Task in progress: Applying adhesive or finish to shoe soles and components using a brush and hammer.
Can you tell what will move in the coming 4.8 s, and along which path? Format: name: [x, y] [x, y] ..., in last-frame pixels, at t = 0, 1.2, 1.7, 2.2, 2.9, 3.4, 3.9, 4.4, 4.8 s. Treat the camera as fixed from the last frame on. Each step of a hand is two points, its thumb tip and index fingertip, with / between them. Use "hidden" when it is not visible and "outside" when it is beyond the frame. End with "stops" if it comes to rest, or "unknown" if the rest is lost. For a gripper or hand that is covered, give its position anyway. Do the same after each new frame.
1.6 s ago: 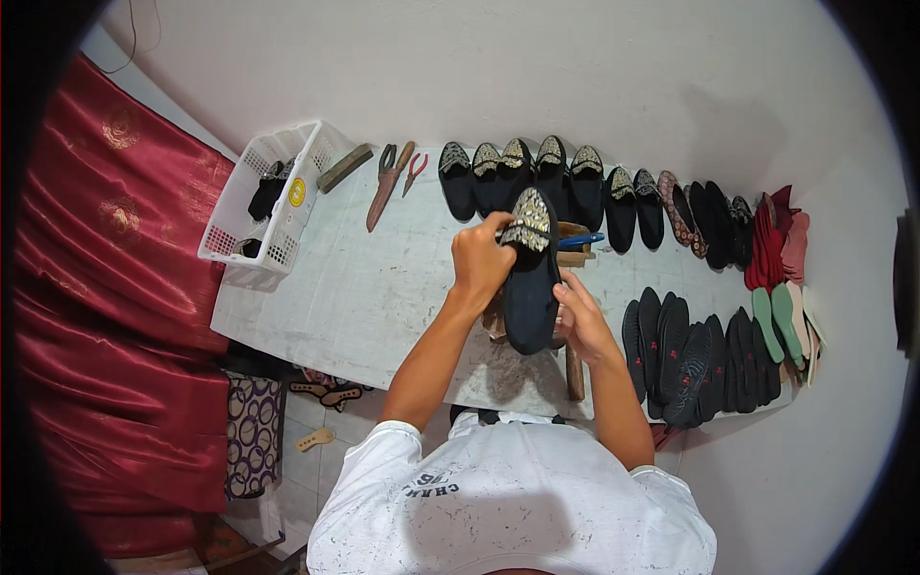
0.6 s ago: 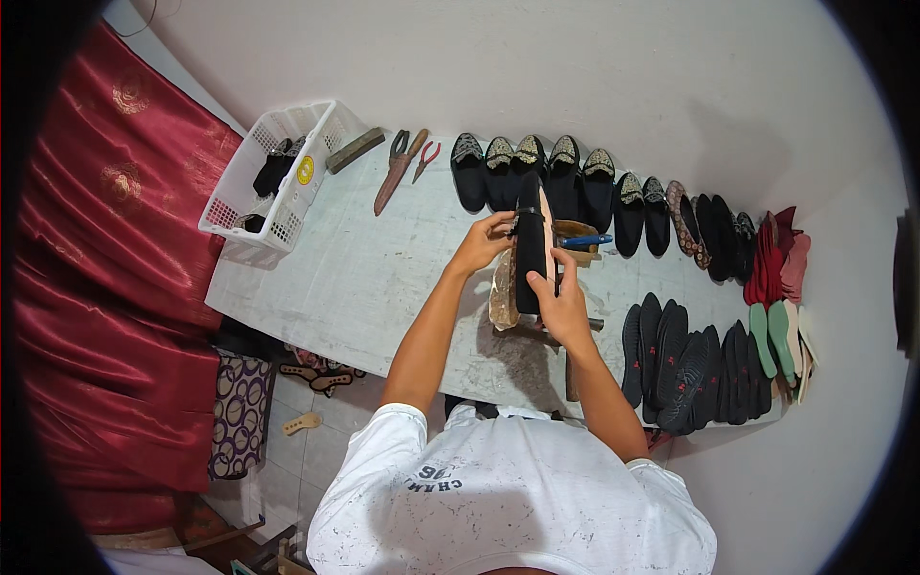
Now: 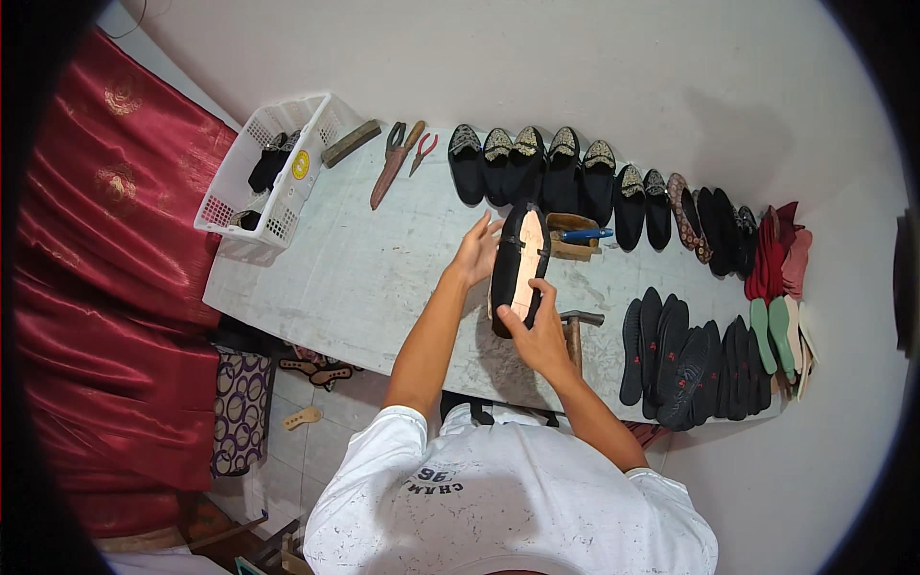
black loafer with gold-patterned toe: [520, 267] [509, 312] [505, 313] [503, 313] [495, 312] [475, 309] [468, 311] [475, 310] [481, 314]
left hand: [494, 215]/[517, 221] [520, 276]/[521, 273] [518, 274]/[518, 271] [529, 270]/[521, 259] [517, 264]/[509, 258] [500, 251]/[482, 222] [491, 246]/[472, 228] [494, 247]/[471, 230] [499, 249]/[477, 232]
right hand: [504, 312]/[536, 284] [501, 343]/[513, 327] [503, 328]/[517, 319] [496, 347]/[497, 336] [517, 377]/[527, 361] [700, 404]/[701, 397] [728, 381]/[740, 378] [724, 377]/[739, 375] [726, 370]/[724, 363]

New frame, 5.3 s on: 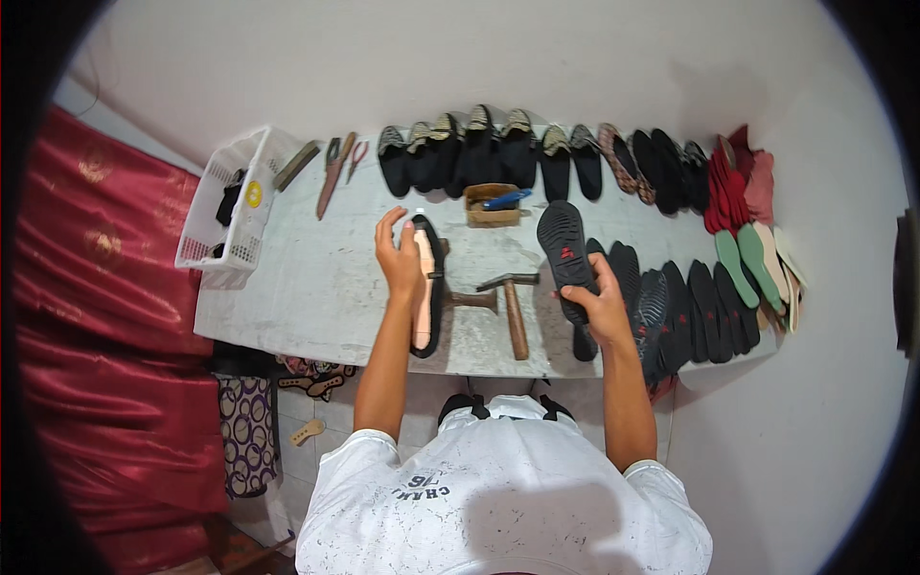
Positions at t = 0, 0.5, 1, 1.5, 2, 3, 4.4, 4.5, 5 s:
black loafer with gold-patterned toe: [427, 285] [417, 316] [413, 317] stops
black rubber sole: [566, 259] [411, 249] stops
blue-handled glue brush: [503, 200] [503, 200] [503, 200] [524, 201] [498, 186] [516, 196] [517, 191] [518, 185] [508, 203]
left hand: [408, 223]/[403, 213] [399, 222]/[452, 218] stops
right hand: [563, 289]/[572, 268] [422, 310]/[427, 274] [507, 239]/[506, 239] [540, 192]/[551, 185] [489, 188]/[490, 187] [514, 196]/[516, 191] [517, 193]/[517, 185] [515, 191]/[516, 183] [513, 204]/[514, 198]

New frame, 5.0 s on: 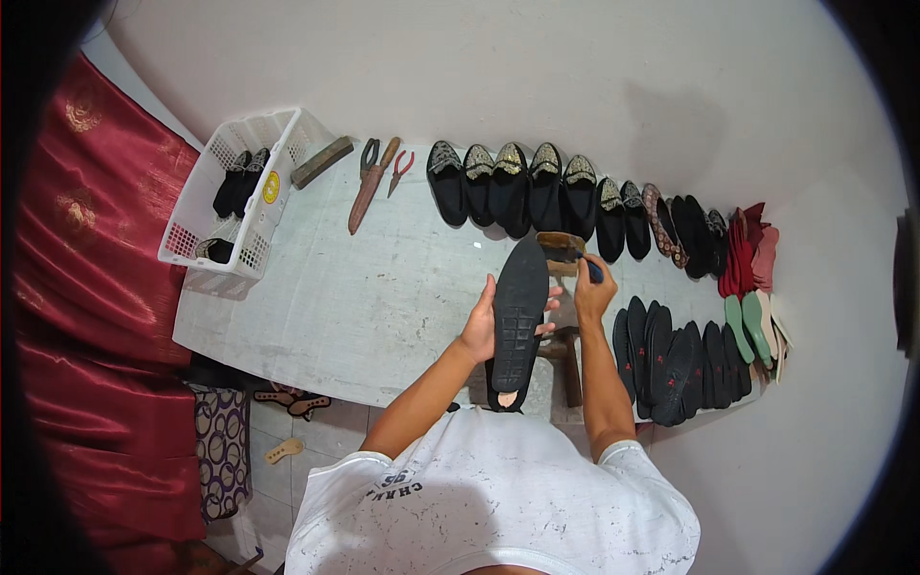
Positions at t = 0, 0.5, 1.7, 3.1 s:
blue-handled glue brush: [584, 263] [586, 267] [609, 276] [593, 300]
right hand: [587, 264]/[588, 259] [585, 265]/[587, 261] [617, 278]/[623, 268] [574, 286]/[579, 276]

